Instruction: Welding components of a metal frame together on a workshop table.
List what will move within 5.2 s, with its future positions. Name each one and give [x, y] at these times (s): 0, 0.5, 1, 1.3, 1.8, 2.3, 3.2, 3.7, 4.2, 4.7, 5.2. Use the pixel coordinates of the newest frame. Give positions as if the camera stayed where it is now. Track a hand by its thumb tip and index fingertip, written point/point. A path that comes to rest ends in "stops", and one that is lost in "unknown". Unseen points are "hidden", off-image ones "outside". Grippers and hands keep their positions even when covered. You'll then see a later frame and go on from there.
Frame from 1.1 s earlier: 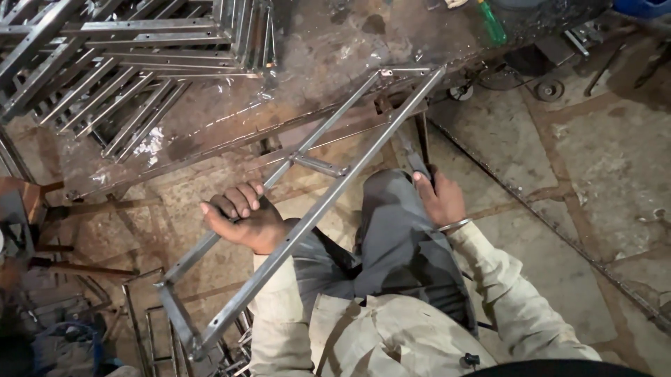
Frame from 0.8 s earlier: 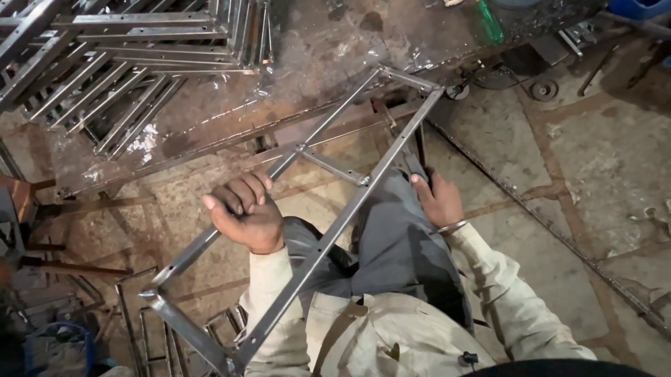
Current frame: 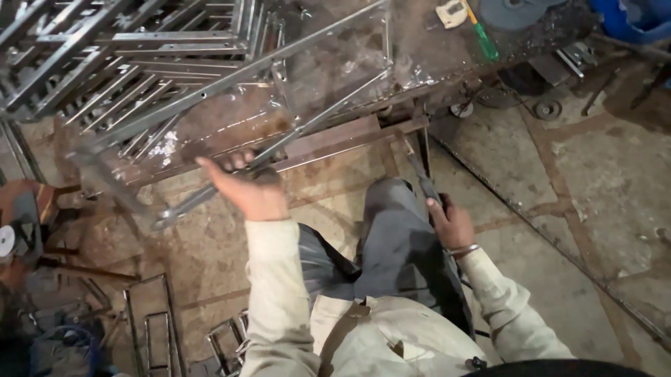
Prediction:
long rectangular steel frame with crossbar: [281, 96] [321, 90] [321, 87] [318, 84] [246, 34] [305, 151] [298, 141] [353, 136] [402, 132] [447, 128] [436, 128]
welding torch with dark handle: [428, 188] [434, 188] [437, 195] [449, 197] [437, 196] [425, 195] [412, 183] [422, 187] [430, 193] [417, 196] [415, 186]
left hand: [197, 163]/[224, 168] [277, 143]/[290, 139] [369, 81]/[357, 78] [361, 54]/[346, 60] [160, 6]/[192, 44] [194, 147]/[222, 159] [188, 137]/[216, 148] unknown
right hand: [430, 201]/[436, 204] [440, 204]/[446, 217] [442, 212]/[448, 214] [453, 212]/[456, 216] [443, 212]/[446, 213] [429, 211]/[435, 208] [413, 195]/[423, 203] [425, 201]/[431, 200] [432, 204]/[435, 201] [433, 210]/[439, 193] [441, 202]/[442, 189]

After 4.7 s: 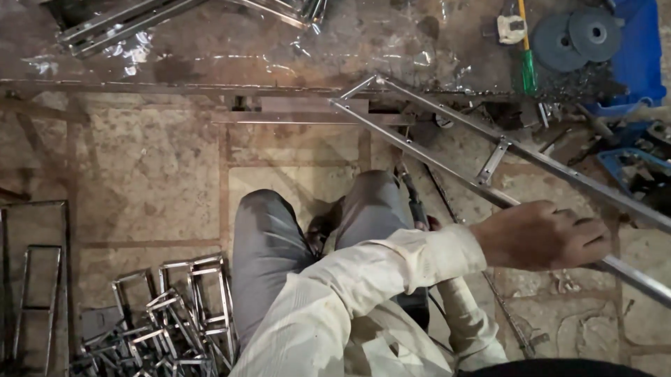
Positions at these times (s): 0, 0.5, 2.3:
long rectangular steel frame with crossbar: [495, 162] [493, 161] outside
left hand: [600, 239]/[602, 231] [595, 258]/[606, 247] outside
right hand: [427, 228]/[437, 213] [439, 223]/[441, 210] [484, 201]/[482, 216]

